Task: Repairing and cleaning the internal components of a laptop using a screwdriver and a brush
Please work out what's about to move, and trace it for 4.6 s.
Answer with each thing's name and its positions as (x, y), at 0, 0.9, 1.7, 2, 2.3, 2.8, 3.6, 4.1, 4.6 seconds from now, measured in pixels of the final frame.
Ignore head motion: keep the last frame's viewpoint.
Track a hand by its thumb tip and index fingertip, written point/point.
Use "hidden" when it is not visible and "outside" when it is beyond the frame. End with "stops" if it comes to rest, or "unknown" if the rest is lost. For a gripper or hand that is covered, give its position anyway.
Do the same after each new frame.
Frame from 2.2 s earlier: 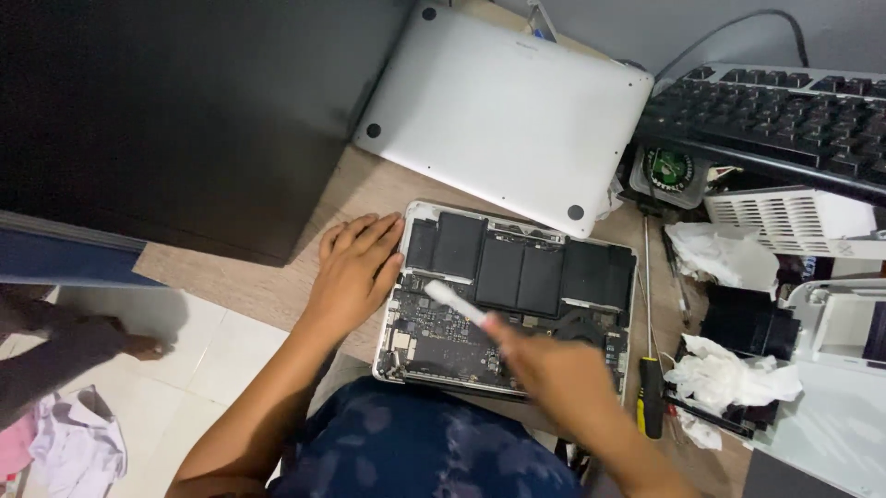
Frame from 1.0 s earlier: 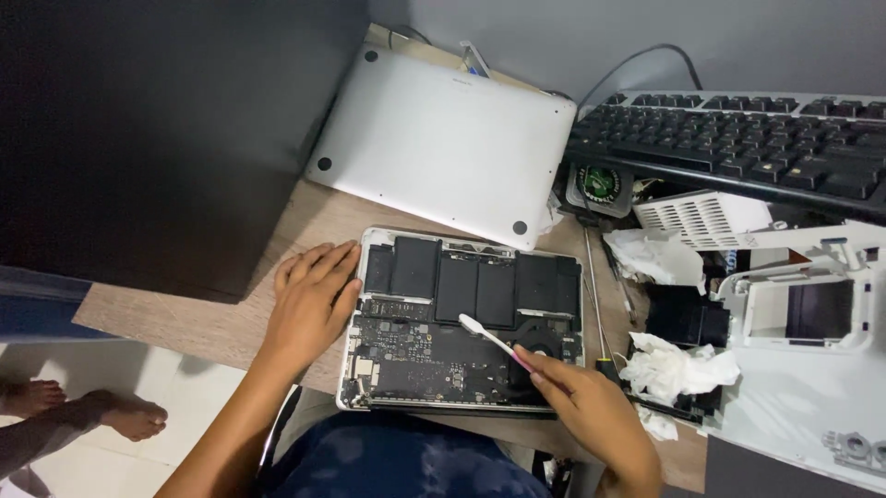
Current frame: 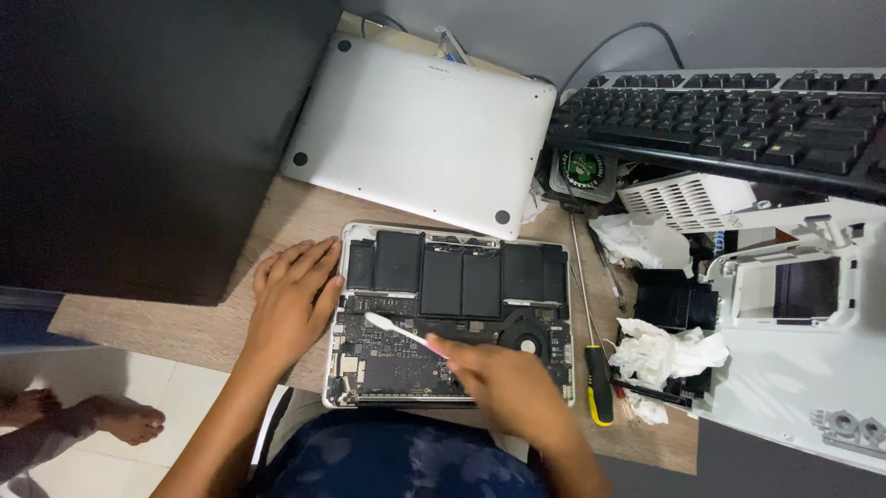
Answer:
white and pink toothbrush: (435, 349) (440, 336) (447, 324) (454, 328) (536, 319) (606, 288) hidden hidden hidden
black and yellow screwdriver: (594, 350) (594, 350) (594, 350) (594, 350) (594, 350) (591, 354) (540, 497) (517, 457) (543, 448)
left hand: (339, 281)/(340, 246) (338, 281)/(339, 248) (338, 281)/(340, 248) (338, 282)/(340, 249) (339, 282)/(339, 246) (353, 408)/(340, 346) (499, 365)/(519, 359) (485, 373)/(500, 362) (510, 375)/(522, 368)
right hand: (453, 368)/(429, 339) (456, 354)/(433, 329) (456, 340)/(437, 316) (465, 347)/(446, 321) (542, 322)/(537, 341) (579, 389)/(594, 337) (677, 409)/(698, 369) (644, 372)/(625, 333) (658, 379)/(653, 342)

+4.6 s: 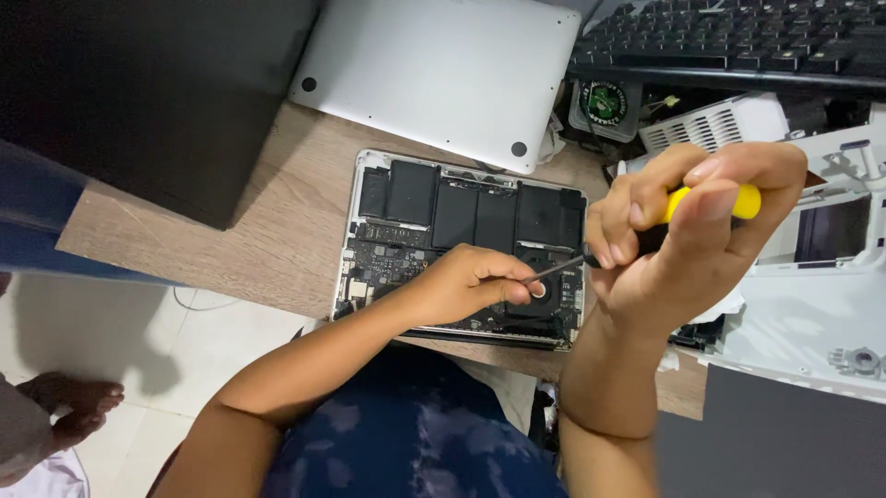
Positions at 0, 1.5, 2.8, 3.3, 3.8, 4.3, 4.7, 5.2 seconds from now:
black and yellow screwdriver: (591, 257) hidden hidden hidden hidden hidden (570, 197) (583, 220)
left hand: (527, 295)/(540, 290) (508, 285)/(522, 273) (522, 276)/(536, 266) (502, 279)/(518, 267) (501, 278)/(518, 267) (502, 282)/(515, 274) (499, 283)/(501, 271) (499, 288)/(495, 272)
right hand: (722, 185)/(706, 184) (708, 152)/(686, 156) (747, 189)/(749, 157) (672, 170)/(681, 148) (675, 159)/(681, 143) (662, 170)/(674, 151) (627, 183)/(627, 123) (548, 197)/(624, 130)

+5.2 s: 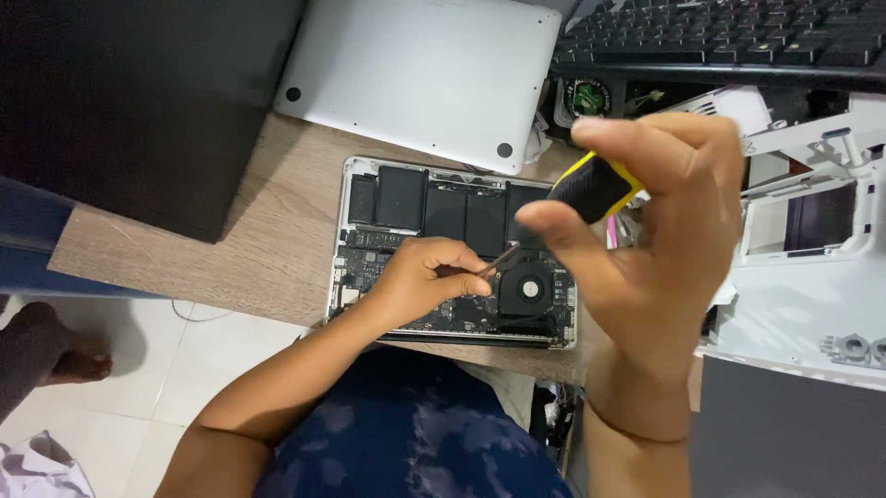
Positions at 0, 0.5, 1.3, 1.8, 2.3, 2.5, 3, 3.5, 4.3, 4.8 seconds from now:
white and pink toothbrush: (619, 225) (619, 225) (619, 225) (619, 225) (619, 225) (619, 225) (619, 225) (619, 225) (619, 225) (661, 210)
black and yellow screwdriver: (527, 239) (545, 254) (526, 253) (551, 264) (565, 247) (584, 236) (809, 265) (645, 285) stops
left hand: (489, 290)/(485, 274) (489, 295)/(495, 274) (487, 288)/(507, 272) (478, 289)/(503, 274) (494, 298)/(472, 282) (488, 287)/(513, 261) (433, 254)/(440, 214) (349, 221)/(346, 186) (375, 280)/(360, 205) (372, 262)/(334, 205)
right hand: (523, 204)/(592, 135) (581, 229)/(685, 101) (602, 239)/(604, 133) (574, 238)/(627, 182) (562, 226)/(648, 158) (613, 232)/(657, 131) (752, 288)/(880, 268) (594, 335)/(608, 313) (604, 289)/(606, 257) (616, 235)/(627, 203)

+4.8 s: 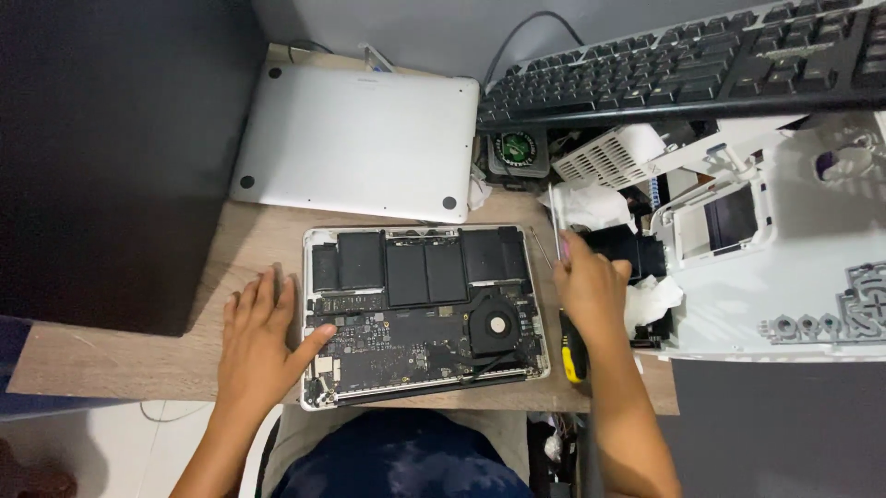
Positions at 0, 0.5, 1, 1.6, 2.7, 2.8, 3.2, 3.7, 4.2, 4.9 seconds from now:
white and pink toothbrush: (563, 249) (548, 254) (545, 248) (565, 251) (492, 273) (512, 266) (547, 263) (557, 310) (571, 304) (521, 306)
left hand: (334, 330)/(291, 282) (328, 328)/(300, 282) (328, 329)/(300, 283) (328, 328)/(300, 282) (328, 329)/(300, 284) (328, 329)/(301, 286) (328, 330)/(302, 284) (330, 331)/(302, 274) (391, 409)/(371, 311) (398, 401)/(377, 315)
right hand: (560, 265)/(563, 235) (557, 268)/(560, 249) (544, 253)/(551, 245) (566, 247)/(565, 249) (499, 293)/(494, 271) (518, 279)/(510, 289) (549, 271)/(546, 268) (563, 325)/(556, 320) (571, 319)/(568, 291) (526, 318)/(517, 302)

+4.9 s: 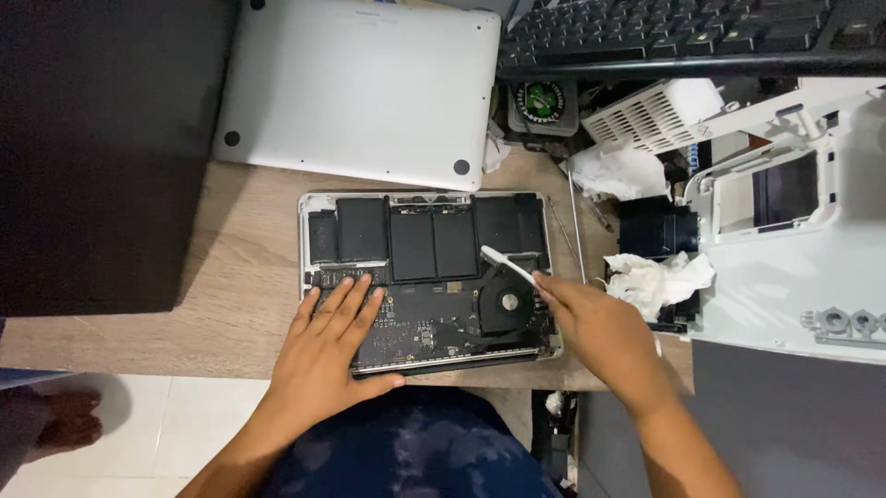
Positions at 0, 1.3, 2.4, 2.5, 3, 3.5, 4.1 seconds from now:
white and pink toothbrush: (537, 285) (471, 316) (500, 256) (428, 285) (430, 256) (422, 250) (422, 250)
left hand: (401, 381)/(379, 291) (402, 381)/(379, 292) (298, 315)/(300, 274) (255, 323)/(249, 281) (350, 334)/(365, 297) (459, 436)/(500, 412) (439, 410)/(464, 318)
right hand: (542, 299)/(532, 279) (482, 342)/(473, 309) (519, 289)/(495, 242) (463, 318)/(421, 278) (456, 268)/(433, 235) (405, 419)/(406, 349) (403, 381)/(367, 333)

